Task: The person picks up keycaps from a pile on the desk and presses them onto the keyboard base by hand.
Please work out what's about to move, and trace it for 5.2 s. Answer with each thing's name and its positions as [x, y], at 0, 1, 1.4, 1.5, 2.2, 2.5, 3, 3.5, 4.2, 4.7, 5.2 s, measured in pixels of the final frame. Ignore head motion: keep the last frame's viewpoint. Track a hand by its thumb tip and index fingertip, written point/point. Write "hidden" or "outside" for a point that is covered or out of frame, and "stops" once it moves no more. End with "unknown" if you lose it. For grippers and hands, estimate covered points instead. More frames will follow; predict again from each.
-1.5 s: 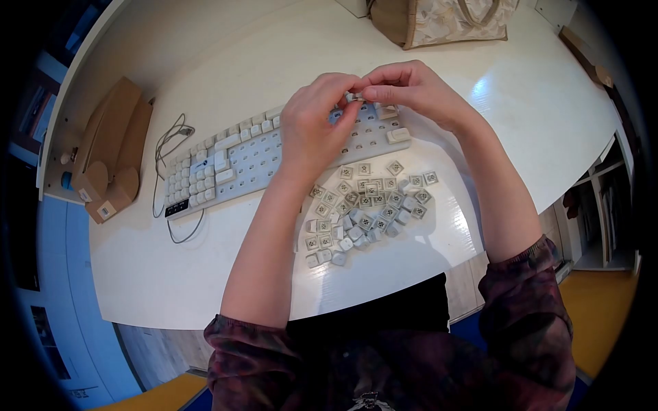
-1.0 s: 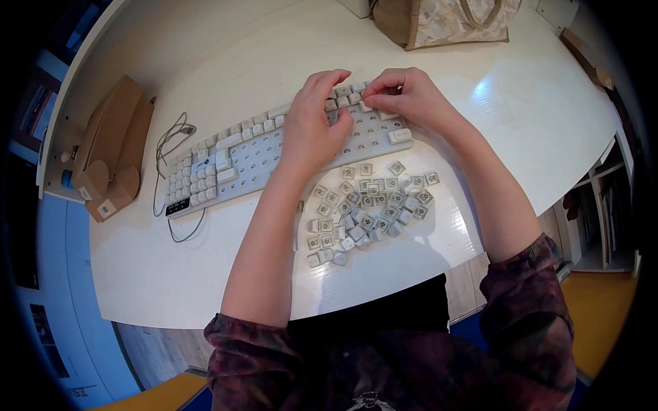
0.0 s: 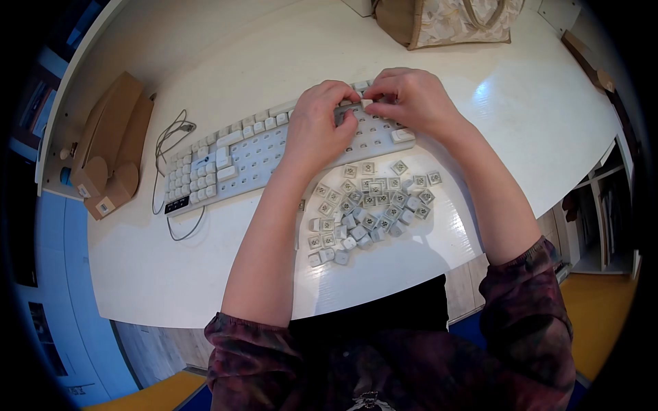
left hand: [349, 113]/[352, 100] [352, 113]/[361, 102] stops

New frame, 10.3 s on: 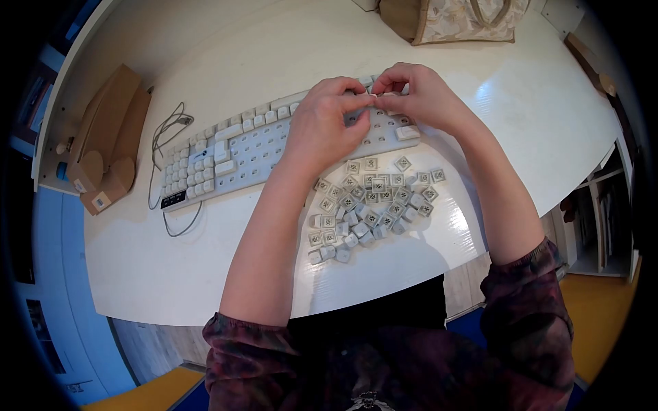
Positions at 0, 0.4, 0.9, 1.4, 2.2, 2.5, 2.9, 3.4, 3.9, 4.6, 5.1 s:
white keycap: [370, 163] [370, 163] [370, 163] [377, 150] [373, 95] [361, 86] [358, 75] [363, 75] [359, 97] stops
left hand: [364, 115]/[370, 98] [365, 117]/[371, 101] [378, 136]/[370, 97] [380, 141]/[385, 106] [374, 111]/[371, 97] [363, 99]/[361, 81] [357, 86]/[353, 70] [330, 83]/[329, 58] [336, 102]/[336, 81] [355, 97]/[340, 79] [355, 97]/[339, 79]
right hand: [381, 104]/[382, 96] [384, 91]/[378, 91] [408, 67]/[403, 60] [398, 69]/[394, 62] [377, 71]/[368, 69] [371, 83]/[362, 74] [365, 85]/[363, 72] [367, 85]/[365, 74] [366, 102]/[365, 90] [366, 105]/[365, 96] [365, 105]/[367, 97]

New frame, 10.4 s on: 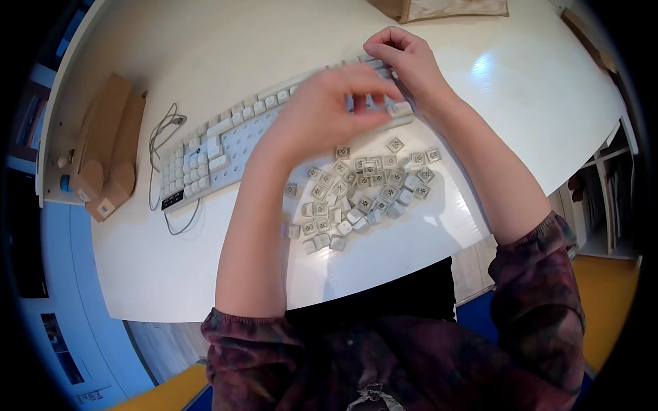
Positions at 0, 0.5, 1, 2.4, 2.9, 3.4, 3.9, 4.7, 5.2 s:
white keycap: [395, 145] [404, 152] [408, 138] [348, 52] [337, 67] [335, 85] [335, 86] [332, 91] [332, 91]
white keycap: [342, 152] [342, 152] [342, 152] [342, 152] [342, 152] [342, 152] [342, 152] [346, 152] [332, 71]
left hand: [378, 118]/[391, 95] [389, 157]/[396, 146] [397, 145]/[402, 127] [342, 62]/[348, 46] [328, 74]/[330, 43] [332, 84]/[321, 67] [335, 88]/[319, 67] [325, 81]/[324, 70] [313, 58]/[314, 42]
right hand: [365, 49]/[366, 50] [364, 51]/[364, 52] [367, 42]/[369, 44] [349, 60]/[338, 42] [346, 73]/[342, 63] [343, 93]/[340, 79] [341, 94]/[341, 85] [356, 156]/[344, 149] [340, 75]/[329, 79]

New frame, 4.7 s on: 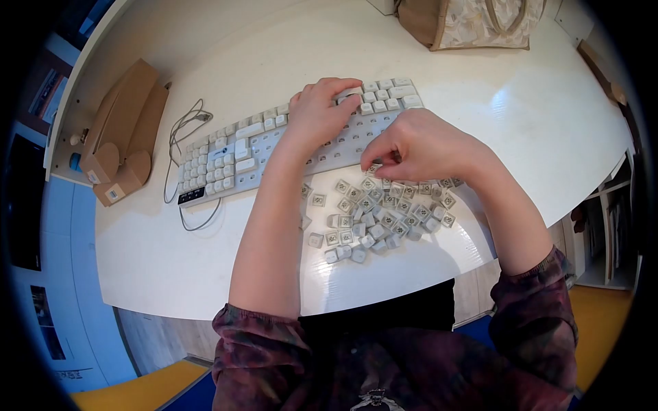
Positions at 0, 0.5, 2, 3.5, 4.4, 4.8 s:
white keycap: [374, 169] [370, 90] [373, 79] [353, 109] stops
left hand: [358, 99]/[357, 87] [353, 75]/[353, 60] [373, 86]/[376, 71] [349, 118]/[356, 105] [349, 113]/[342, 104] [349, 116]/[343, 105]
right hand: [384, 173]/[373, 165] [378, 96]/[366, 98] [379, 88]/[377, 83] [376, 100]/[368, 91] [375, 104]/[368, 99] [370, 119]/[360, 111]

